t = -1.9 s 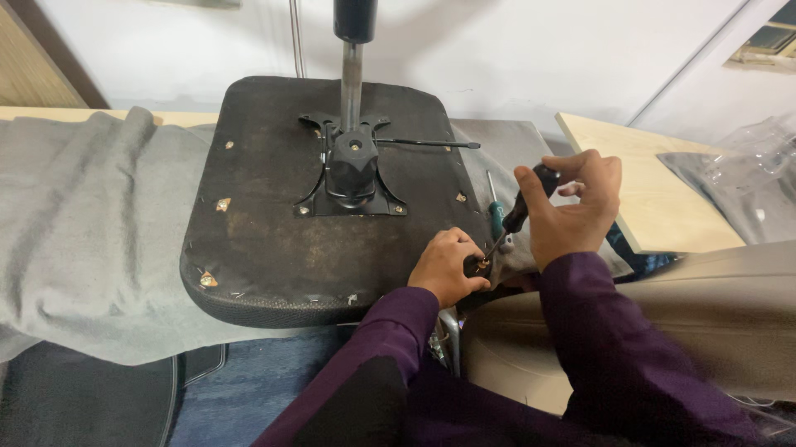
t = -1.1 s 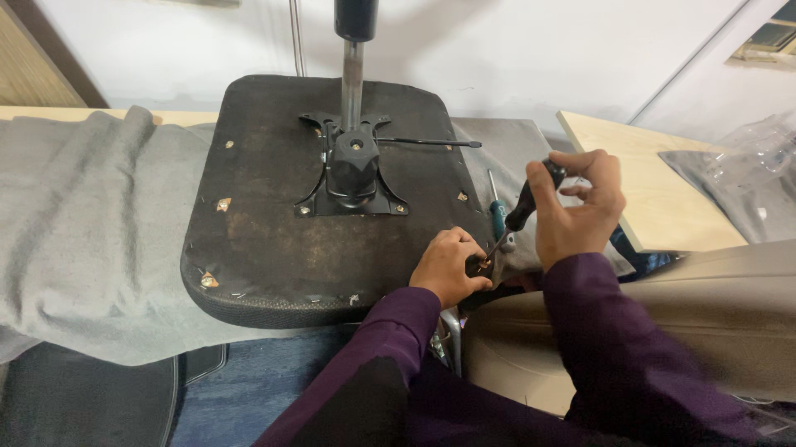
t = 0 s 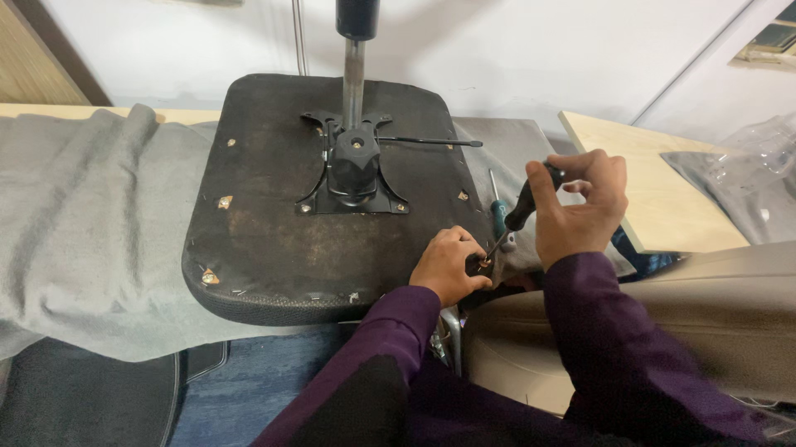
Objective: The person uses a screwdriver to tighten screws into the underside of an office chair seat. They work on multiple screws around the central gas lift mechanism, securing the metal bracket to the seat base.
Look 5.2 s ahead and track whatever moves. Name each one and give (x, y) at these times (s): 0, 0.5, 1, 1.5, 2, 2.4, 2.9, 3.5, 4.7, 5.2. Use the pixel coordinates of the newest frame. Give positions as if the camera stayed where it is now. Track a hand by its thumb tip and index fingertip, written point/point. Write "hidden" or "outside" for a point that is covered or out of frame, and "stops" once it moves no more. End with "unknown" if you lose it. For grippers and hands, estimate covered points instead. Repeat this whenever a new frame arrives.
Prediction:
right hand: (539, 163)/(555, 173) (534, 166)/(544, 167) (538, 164)/(535, 163) (537, 163)/(550, 173) (534, 165)/(552, 169) (531, 166)/(535, 161) (538, 170)/(538, 161) (534, 165)/(544, 164) (537, 166)/(558, 165) (526, 170)/(542, 165)

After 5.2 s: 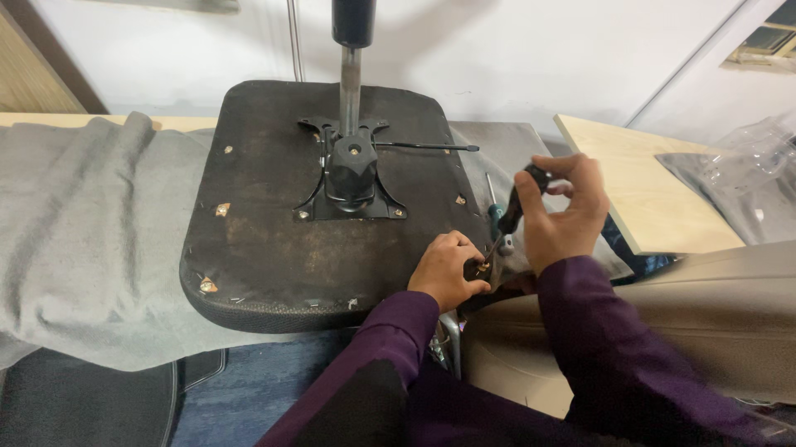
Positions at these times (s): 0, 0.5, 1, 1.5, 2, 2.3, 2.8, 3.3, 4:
right hand: (521, 175)/(538, 170) (524, 178)/(525, 172) (535, 172)/(543, 175) (535, 168)/(556, 175) (536, 170)/(551, 171) (535, 171)/(549, 172) (529, 173)/(555, 175) (524, 176)/(542, 168) (528, 179)/(543, 163)

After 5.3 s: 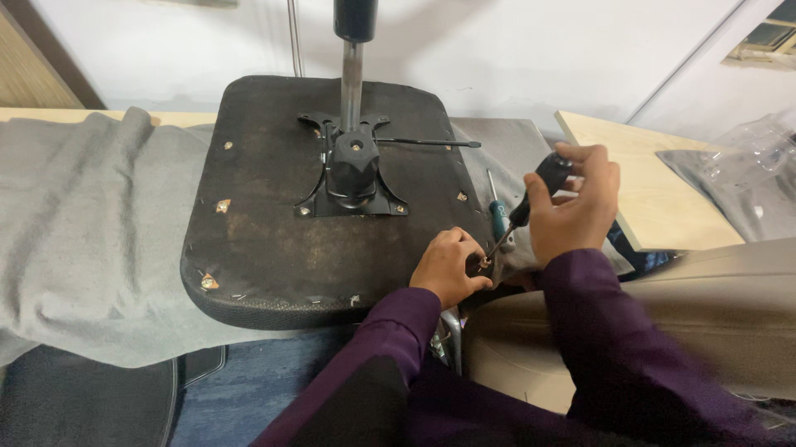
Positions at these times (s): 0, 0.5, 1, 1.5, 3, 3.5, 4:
black-handled screwdriver: (526, 206) (522, 180) (458, 189) (427, 196) (398, 184) stops
left hand: (490, 286)/(481, 259) (481, 269)/(462, 243) (374, 207)/(345, 188) (360, 235)/(311, 168) (355, 246)/(310, 164) (353, 247)/(312, 169) (356, 242)/(322, 175)
right hand: (529, 177)/(560, 154) (535, 168)/(566, 141) (460, 200)/(493, 189) (427, 224)/(449, 210) (369, 245)/(391, 174) stops

